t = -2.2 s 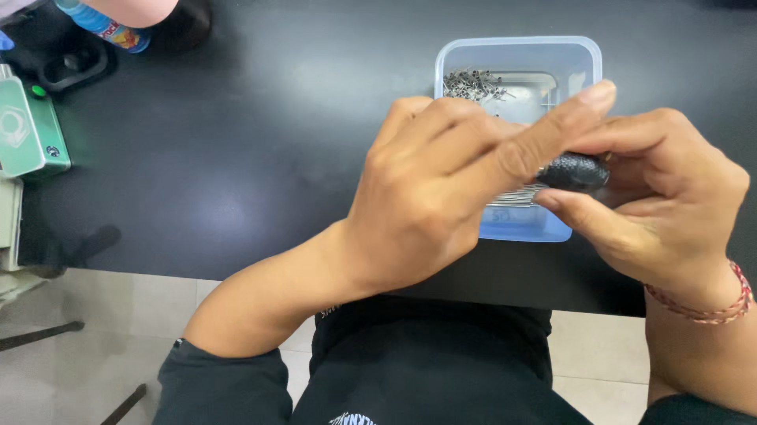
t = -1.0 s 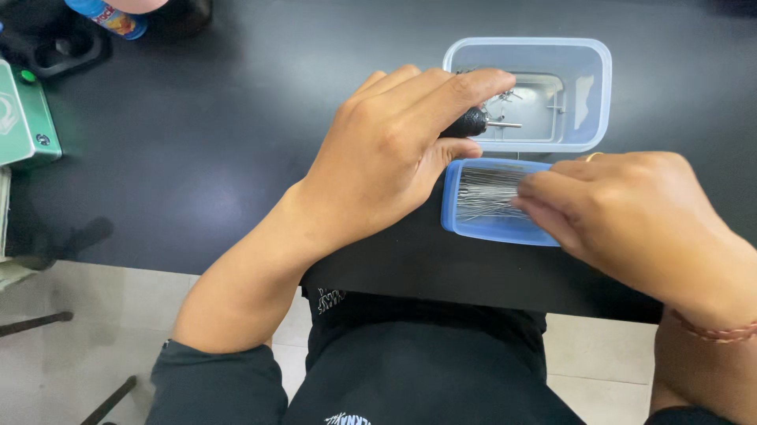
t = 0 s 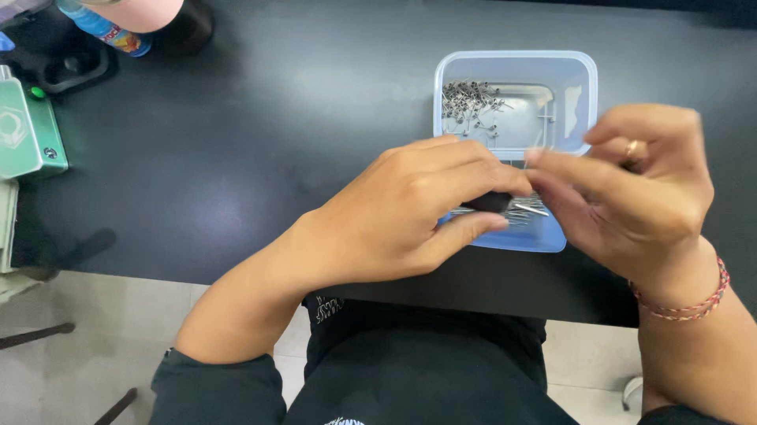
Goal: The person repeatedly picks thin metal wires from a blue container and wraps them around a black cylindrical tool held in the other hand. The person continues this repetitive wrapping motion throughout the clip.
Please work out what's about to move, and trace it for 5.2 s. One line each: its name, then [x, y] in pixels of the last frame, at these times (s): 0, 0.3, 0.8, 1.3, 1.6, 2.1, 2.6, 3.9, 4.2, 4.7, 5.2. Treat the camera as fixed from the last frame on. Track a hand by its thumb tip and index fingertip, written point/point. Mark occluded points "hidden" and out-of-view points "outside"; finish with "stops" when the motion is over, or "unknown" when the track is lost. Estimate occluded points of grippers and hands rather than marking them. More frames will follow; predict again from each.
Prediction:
black coiling tool with metal rod: [490, 202] [477, 164] [470, 158] [492, 173] [485, 174] [514, 181] [518, 185] hidden [449, 107] [472, 215] [480, 199]
black cylindrical winding cap: hidden [550, 177] [547, 158] [537, 168] [565, 183] [558, 180] [562, 183] [624, 158] [615, 180] [596, 222] [592, 199]
thin metal wire: [529, 151] [487, 117] [500, 160] [513, 203] [521, 229] [518, 209] [524, 201] hidden hidden hidden hidden
left hand: [502, 230]/[523, 199] [465, 163]/[485, 151] [471, 164]/[490, 140] [478, 174]/[504, 154] [510, 164]/[551, 148] [551, 161]/[556, 87] [561, 200]/[566, 104] [409, 77]/[458, 61] [440, 111]/[473, 60] [496, 239]/[512, 216] [495, 221]/[513, 196]
right hand: [537, 176]/[537, 186] [538, 204]/[565, 183] [552, 162]/[562, 163] [561, 177]/[537, 189] [587, 149]/[554, 226] [592, 145]/[540, 210] [589, 147]/[550, 224] [581, 143]/[636, 143] [516, 205]/[541, 227] [530, 202]/[527, 215] [537, 174]/[522, 195]

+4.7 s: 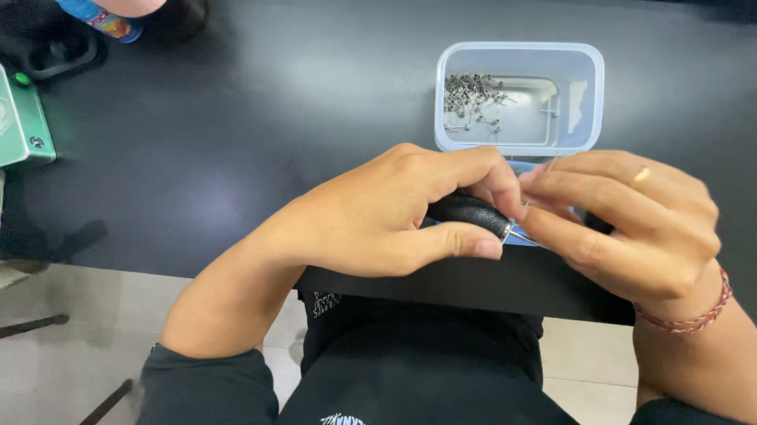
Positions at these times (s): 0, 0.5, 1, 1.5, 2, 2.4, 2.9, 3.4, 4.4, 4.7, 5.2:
black coiling tool with metal rod: [470, 214] [479, 197] [483, 160] [495, 156] [511, 153] [480, 148] [481, 142] [478, 149] [431, 100] [441, 102] [470, 199]
black cylindrical winding cap: [597, 222] [593, 198] [589, 178] [531, 157] [560, 152] [555, 162] [561, 158] [562, 165] [623, 156] [618, 174] [609, 208]
thin metal wire: hidden [557, 147] [496, 109] [507, 133] [518, 156] [526, 175] [545, 137] [527, 167] hidden hidden hidden
left hand: [494, 239]/[511, 215] [493, 220]/[513, 194] [472, 161]/[492, 149] [485, 147]/[498, 142] [518, 162]/[537, 132] [479, 150]/[530, 142] [475, 149]/[531, 137] [469, 157]/[528, 146] [399, 84]/[461, 48] [442, 111]/[473, 44] [501, 230]/[513, 201]
right hand: [529, 200]/[526, 213] [538, 171]/[521, 192] [567, 181]/[576, 136] [535, 189]/[546, 159] [552, 178]/[540, 135] [549, 225]/[586, 135] [562, 213]/[608, 118] [554, 212]/[592, 138] [588, 154]/[651, 145] [529, 209]/[537, 225] [543, 186]/[530, 202]

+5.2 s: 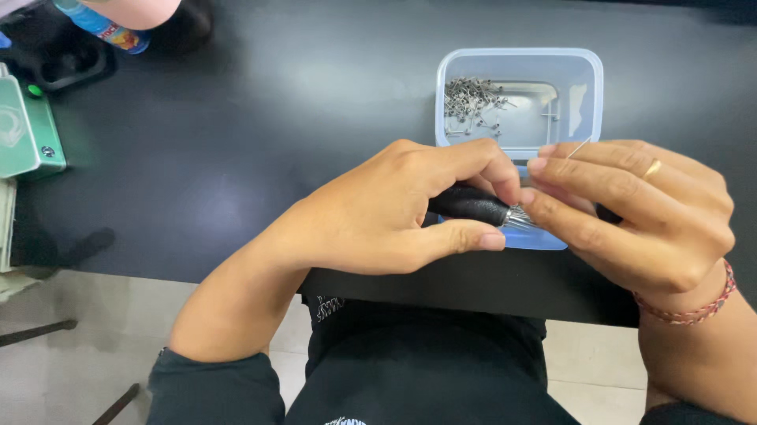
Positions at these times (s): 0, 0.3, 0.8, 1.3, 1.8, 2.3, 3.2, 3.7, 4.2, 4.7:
black coiling tool with metal rod: [470, 207] [481, 198] [478, 156] [490, 169] [486, 172] [480, 171] [507, 184] [505, 188] [475, 179] [488, 179]
black cylindrical winding cap: [607, 214] [586, 196] [559, 174] [541, 165] [566, 177] [564, 186] [558, 186] [583, 205] [569, 188] [583, 183]
thin metal wire: [570, 153] [536, 135] [484, 106] [505, 165] [529, 225] [522, 219] [521, 185] [524, 180] [509, 178] [510, 171]
left hand: [500, 237]/[512, 208] [497, 226]/[519, 200] [467, 148]/[486, 143] [488, 172]/[507, 146] [496, 153]/[560, 151] [496, 164]/[564, 128] [517, 158]/[554, 100] [507, 196]/[566, 170] [500, 216]/[530, 107] [500, 193]/[533, 115]
right hand: [541, 193]/[530, 208] [529, 179]/[521, 195] [541, 198]/[564, 175] [551, 174]/[556, 151] [590, 128]/[567, 240] [599, 129]/[569, 238] [596, 153]/[558, 230] [532, 218]/[583, 178] [571, 187]/[559, 147] [536, 177]/[529, 171]

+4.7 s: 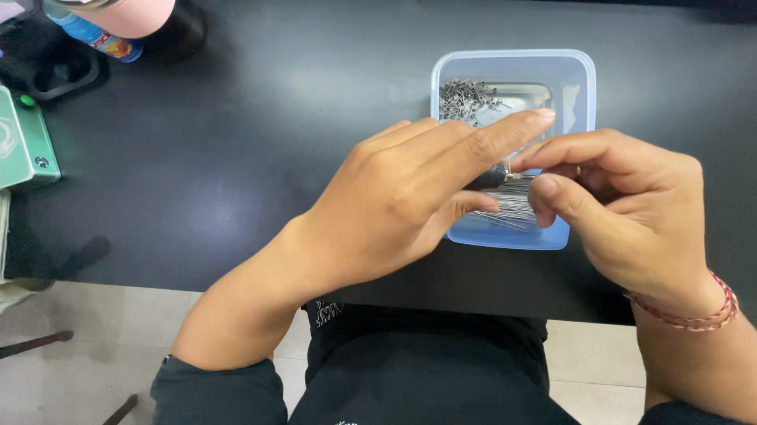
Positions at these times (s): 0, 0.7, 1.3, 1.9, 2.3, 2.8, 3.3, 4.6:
black coiling tool with metal rod: [488, 178] [457, 137] [471, 213] [483, 178] [478, 170] [480, 169] [482, 173] [466, 164]
black cylindrical winding cap: [582, 181] hidden hidden [603, 186] [551, 171] [532, 166] [563, 179] [551, 179]
thin metal wire: hidden hidden hidden [498, 128] [492, 124] [497, 166] [516, 229] [516, 178]
left hand: [500, 192]/[532, 114] [448, 144]/[488, 87] [501, 250]/[509, 214] [481, 187]/[498, 166] [467, 178]/[491, 155] [477, 174]/[499, 147] [510, 158]/[572, 126] [470, 163]/[515, 155]
right hand: [535, 176]/[528, 170] [534, 208]/[540, 222] [552, 185]/[530, 202] [557, 173]/[577, 132] [560, 189]/[580, 137] [551, 179]/[563, 132] [583, 139]/[573, 240] [537, 216]/[571, 159]

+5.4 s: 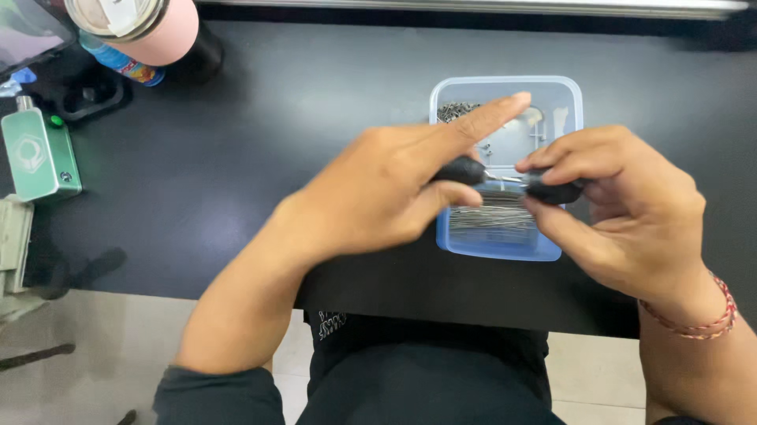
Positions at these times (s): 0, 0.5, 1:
black coiling tool with metal rod: [461, 172] [447, 142] [451, 189]
black cylindrical winding cap: [554, 189] [570, 202] [585, 214]
left hand: [477, 192]/[507, 87] [449, 153]/[474, 110] [466, 204]/[486, 176]
right hand: [520, 204]/[545, 183] [515, 217]/[533, 234] [522, 220]/[528, 219]

